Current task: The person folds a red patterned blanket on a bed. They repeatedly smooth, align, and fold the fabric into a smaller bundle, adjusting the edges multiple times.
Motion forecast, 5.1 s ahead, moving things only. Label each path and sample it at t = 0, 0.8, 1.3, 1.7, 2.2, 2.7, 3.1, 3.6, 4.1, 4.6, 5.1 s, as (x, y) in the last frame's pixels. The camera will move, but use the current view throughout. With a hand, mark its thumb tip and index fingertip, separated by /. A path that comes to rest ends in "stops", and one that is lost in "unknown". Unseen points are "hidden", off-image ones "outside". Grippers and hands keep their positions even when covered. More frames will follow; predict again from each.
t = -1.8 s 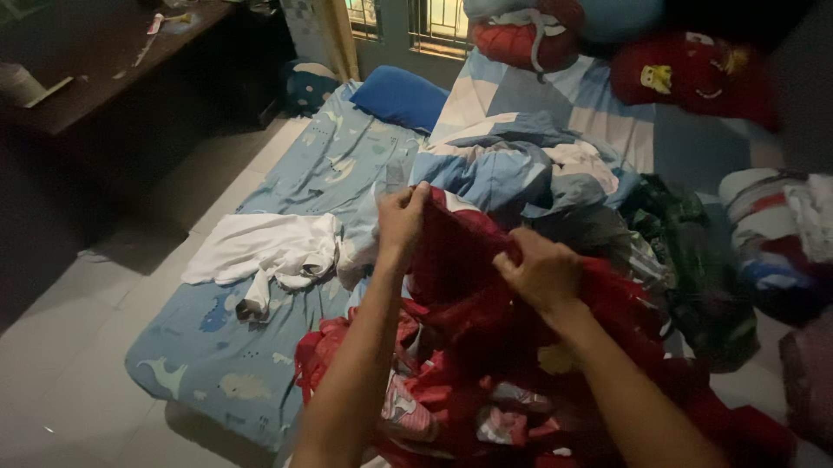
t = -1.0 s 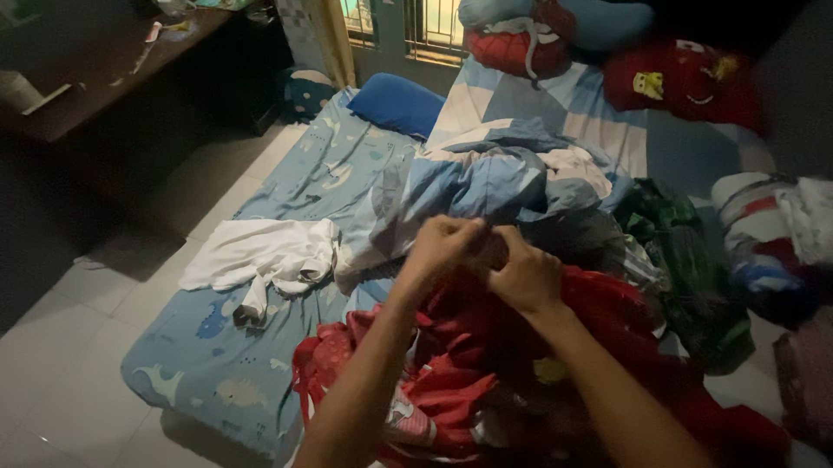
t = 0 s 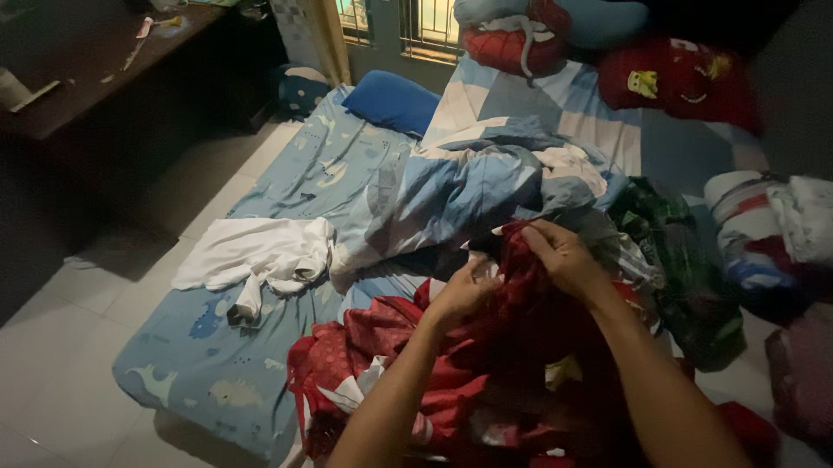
red patterned blanket: (508, 354) (506, 343) (507, 350) (505, 349) (507, 350) (501, 354) (496, 354) (511, 371) (519, 374) (518, 375) (512, 355)
left hand: (498, 281)/(495, 261) (457, 247)/(455, 248) (496, 249)/(499, 249) (469, 214)/(471, 226) (483, 225)/(485, 221) (467, 224)/(477, 223) (391, 208)/(399, 208) (342, 212)/(342, 212) (473, 239)/(466, 220) (508, 272)/(507, 269) (418, 207)/(433, 190)
right hand: (528, 234)/(515, 237) (533, 221)/(529, 215) (513, 228)/(512, 219) (515, 236)/(513, 223) (505, 242)/(502, 224) (474, 259)/(476, 226) (543, 243)/(547, 217) (613, 272)/(627, 266) (602, 276)/(595, 269) (557, 283)/(563, 275) (630, 207)/(651, 189)

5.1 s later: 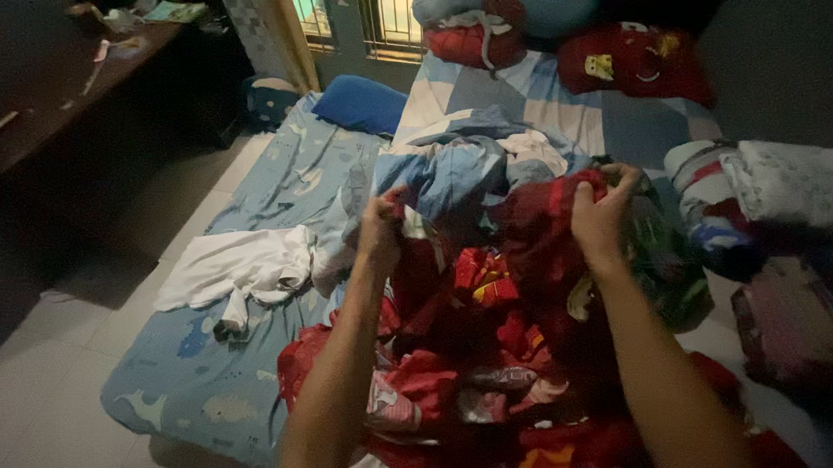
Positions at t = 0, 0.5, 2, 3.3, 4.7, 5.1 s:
red patterned blanket: (495, 338) (483, 356) (477, 353) (476, 352) (465, 347) (468, 352)
left hand: (392, 205)/(405, 187) (426, 207)/(424, 176) (379, 206)/(385, 205) (335, 242)/(348, 209) (372, 252)/(370, 260) (370, 241)/(390, 241)
right hand: (589, 185)/(607, 167) (446, 267)/(459, 243) (430, 280)/(434, 286) (437, 271)/(448, 260) (433, 248)/(432, 252) (418, 259)/(419, 267)

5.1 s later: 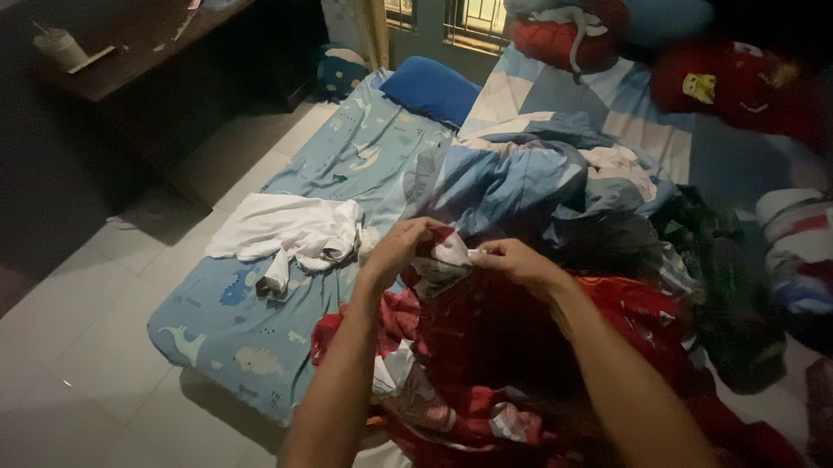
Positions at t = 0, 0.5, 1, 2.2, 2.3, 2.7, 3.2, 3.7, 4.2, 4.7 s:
red patterned blanket: (508, 358) (509, 353) (515, 360) (525, 355) (528, 353) (517, 356) (511, 357) stops
left hand: (428, 226)/(447, 230) (419, 212)/(421, 206) (399, 209)/(402, 202) (419, 201)/(423, 202) (418, 201)/(423, 207) (411, 218)/(414, 216) (410, 227)/(419, 217) (396, 217)/(397, 222) (418, 214)/(414, 211) (428, 213)/(434, 205)
right hand: (473, 253)/(470, 261) (524, 257)/(521, 236) (609, 281)/(611, 273) (450, 295)/(451, 264) (456, 275)/(461, 259) (484, 245)/(487, 228) (454, 270)/(445, 252) (454, 256)/(451, 257) (447, 257)/(450, 248) (445, 246)/(452, 234)

